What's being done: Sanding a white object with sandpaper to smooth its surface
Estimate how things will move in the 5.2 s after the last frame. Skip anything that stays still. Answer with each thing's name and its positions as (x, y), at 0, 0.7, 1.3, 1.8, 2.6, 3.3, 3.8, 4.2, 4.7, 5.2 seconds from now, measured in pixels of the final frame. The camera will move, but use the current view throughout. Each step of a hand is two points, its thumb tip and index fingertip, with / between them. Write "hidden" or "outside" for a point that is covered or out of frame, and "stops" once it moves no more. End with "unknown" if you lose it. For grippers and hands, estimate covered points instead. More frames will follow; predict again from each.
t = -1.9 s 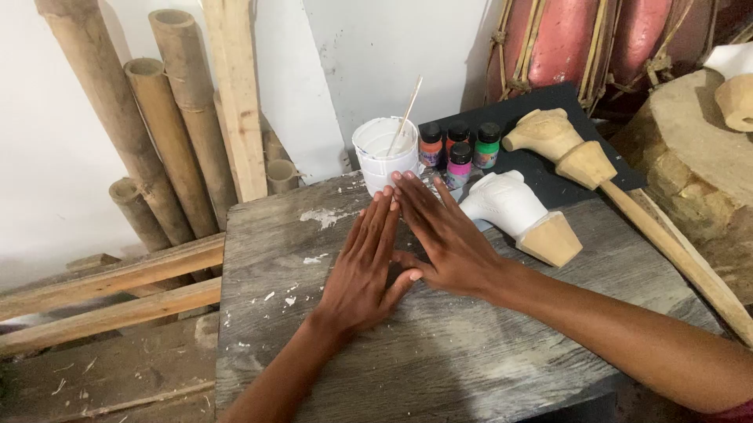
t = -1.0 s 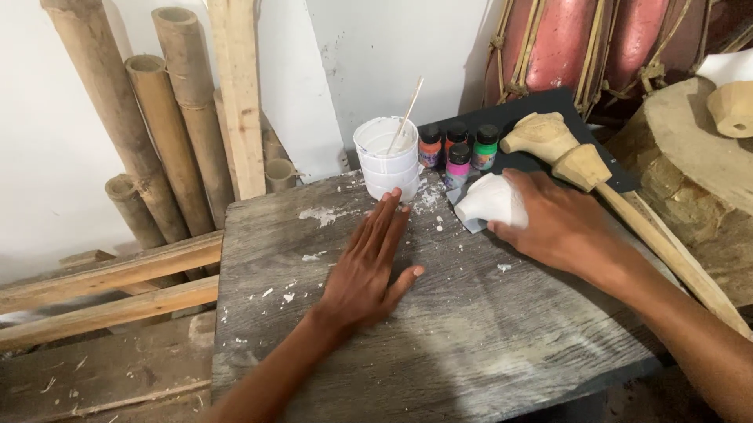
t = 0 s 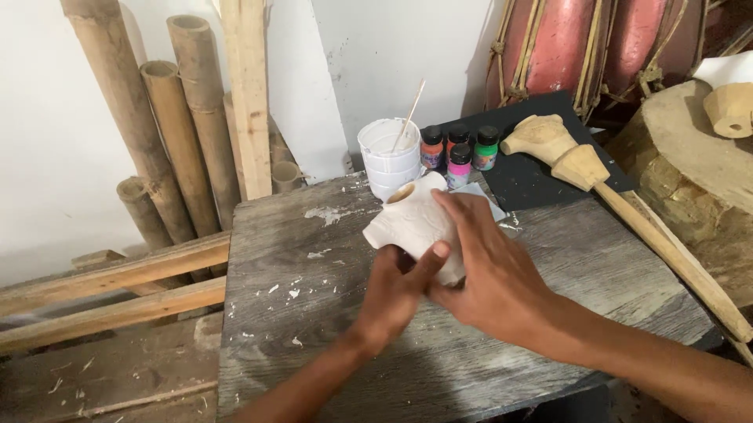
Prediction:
white-painted wooden puppet torso: (421, 230) (397, 236) (389, 243) (385, 243) (385, 236) stops
gray sandpaper piece: (480, 200) (470, 202) (463, 209) (464, 194) (431, 194) (415, 214) (419, 211) (419, 221) stops
left hand: (446, 246)/(419, 275) (402, 236)/(398, 220) (393, 239)/(394, 216) (391, 238)/(393, 216) (398, 238)/(404, 209) (395, 243)/(391, 219) (399, 243)/(397, 225) (399, 249)/(397, 232) (394, 241)/(394, 226) (394, 234)/(389, 213)
right hand: (429, 284)/(437, 191) (461, 224)/(477, 187) (455, 227)/(467, 191) (485, 214)/(487, 207) (433, 215)/(437, 185) (418, 228)/(417, 217) (411, 219)/(423, 221) (414, 240)/(425, 242) (409, 233)/(411, 227) (406, 231)/(414, 227)

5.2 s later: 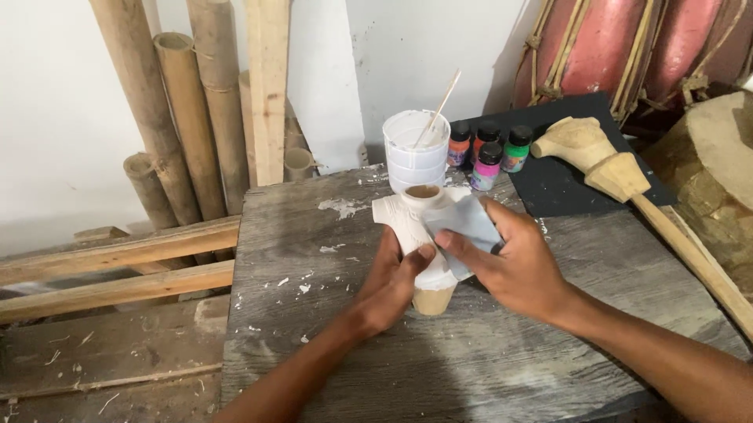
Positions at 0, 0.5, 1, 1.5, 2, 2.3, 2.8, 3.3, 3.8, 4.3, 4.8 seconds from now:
white-painted wooden puppet torso: (421, 242) (423, 237) (422, 222) (428, 220) stops
gray sandpaper piece: (464, 229) (462, 223) (462, 191) (463, 193) (464, 191) (470, 190) stops
left hand: (424, 240)/(416, 214) (425, 236)/(418, 214) (421, 218)/(415, 207) (435, 206)/(428, 193) (437, 206)/(428, 204) (440, 211)/(430, 209) (440, 215)/(428, 211) (444, 217)/(431, 212) (437, 216)/(428, 208) stops
right hand: (440, 237)/(447, 234) (439, 228)/(445, 227) (434, 197)/(454, 203) (434, 193)/(452, 201) (440, 196)/(453, 199) (438, 193)/(455, 204) (437, 189)/(456, 198) (442, 202)/(465, 214) (445, 196)/(464, 203) (447, 194)/(468, 204) (449, 193)/(462, 199)

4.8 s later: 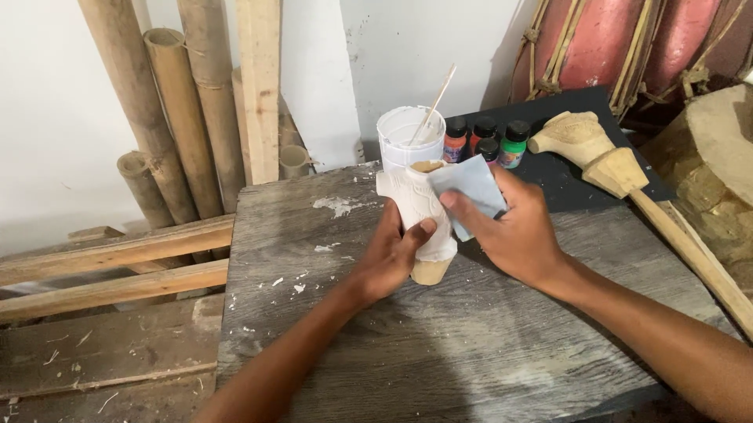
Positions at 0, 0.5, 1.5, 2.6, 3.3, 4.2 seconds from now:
gray sandpaper piece: (467, 192) (466, 195) (464, 201) (473, 188) (474, 195) (520, 188)
left hand: (432, 211)/(424, 206) (429, 210)/(420, 201) (440, 217)/(424, 191) (438, 217)/(424, 185) (427, 211)/(412, 203) (427, 213)/(410, 201)
right hand: (445, 192)/(458, 197) (447, 198)/(465, 209) (443, 208)/(462, 211) (442, 188)/(463, 200) (447, 192)/(467, 193) (511, 183)/(510, 180)

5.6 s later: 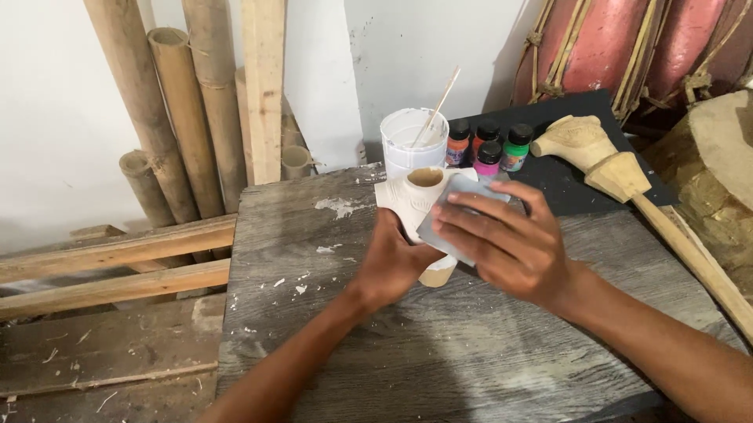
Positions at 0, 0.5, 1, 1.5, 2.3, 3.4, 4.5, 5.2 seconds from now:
gray sandpaper piece: (461, 216) (465, 209) (472, 187) (475, 188) (471, 194) (451, 236) (457, 211) (458, 217)
left hand: (451, 238)/(425, 201) (462, 238)/(437, 194) (467, 243)/(440, 200) (469, 233)/(441, 196) (446, 237)/(420, 210) (458, 236)/(424, 202) (462, 238)/(426, 201) (464, 240)/(427, 204)
right hand: (460, 230)/(433, 231) (460, 235)/(445, 226) (475, 197)/(456, 194) (482, 195)/(460, 196) (472, 206)/(458, 205) (457, 250)/(436, 245) (461, 230)/(444, 226) (456, 235)/(446, 231)

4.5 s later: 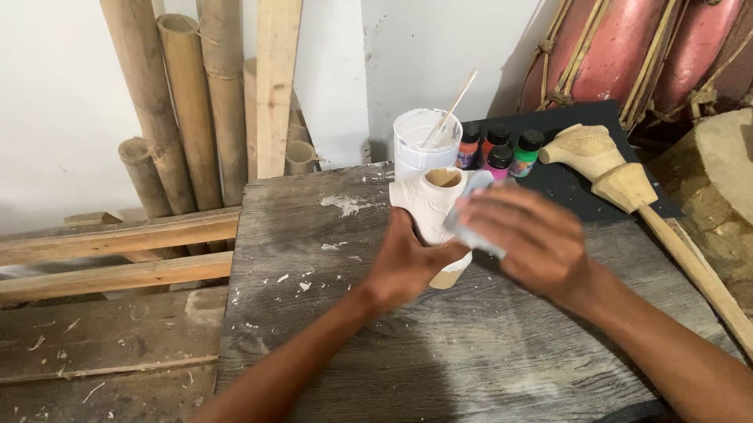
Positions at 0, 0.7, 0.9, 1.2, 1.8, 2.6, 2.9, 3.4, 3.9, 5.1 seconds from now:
gray sandpaper piece: (474, 211) (474, 217) (470, 215) (466, 222) (495, 185) (466, 230) (471, 225) (468, 219) (479, 206) (471, 212)
left hand: (476, 239)/(438, 200) (478, 241)/(439, 203) (456, 258)/(424, 224) (478, 247)/(449, 209) (482, 233)/(439, 197) (418, 199)/(432, 209) (425, 199)/(432, 213) (425, 193)/(433, 217) (430, 181)/(443, 204) (454, 156)/(472, 186)
right hand: (477, 231)/(460, 226) (470, 235)/(462, 231) (463, 245)/(455, 237) (464, 245)/(456, 236) (502, 180)/(480, 184) (466, 260)/(445, 255) (474, 259)/(459, 248) (477, 260)/(452, 244) (480, 242)/(455, 224) (472, 253)/(446, 234)

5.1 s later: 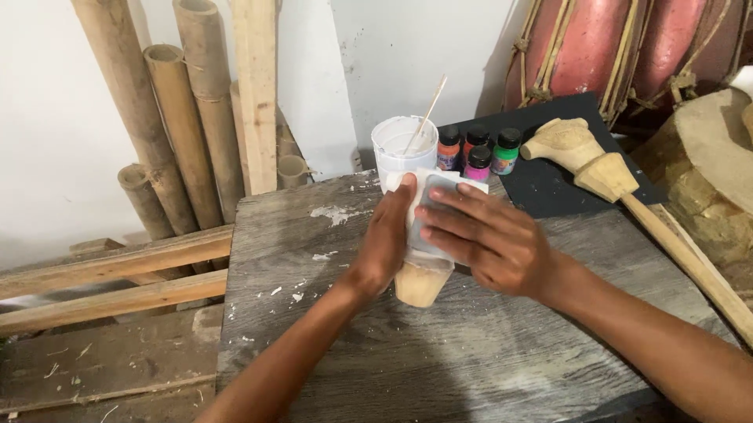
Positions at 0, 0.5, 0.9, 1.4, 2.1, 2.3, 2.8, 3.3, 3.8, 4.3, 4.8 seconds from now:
white-painted wooden puppet torso: (421, 233) (411, 234) (415, 239) (413, 239) (406, 244) (416, 242) (409, 240) (414, 245) (412, 243) (411, 242) (417, 247)
gray sandpaper piece: (441, 216) (435, 210) (441, 200) (450, 196) (426, 242) (461, 196) (457, 196) (458, 197) (455, 202) (456, 201) (464, 202)
left hand: (417, 164)/(445, 190) (401, 166)/(433, 190) (407, 172)/(430, 196) (410, 174)/(435, 193) (393, 184)/(429, 212) (410, 172)/(444, 210) (404, 174)/(432, 197) (410, 175)/(432, 194) (406, 173)/(426, 190) (403, 173)/(419, 193) (411, 176)/(424, 196)
right hand: (443, 255)/(420, 239) (444, 231)/(417, 222) (455, 231)/(421, 215) (451, 222)/(433, 210) (433, 292)/(409, 268) (462, 230)/(443, 204) (480, 209)/(443, 201) (480, 219)/(446, 202) (465, 237)/(439, 214) (464, 233)/(440, 214) (484, 216)/(441, 202)

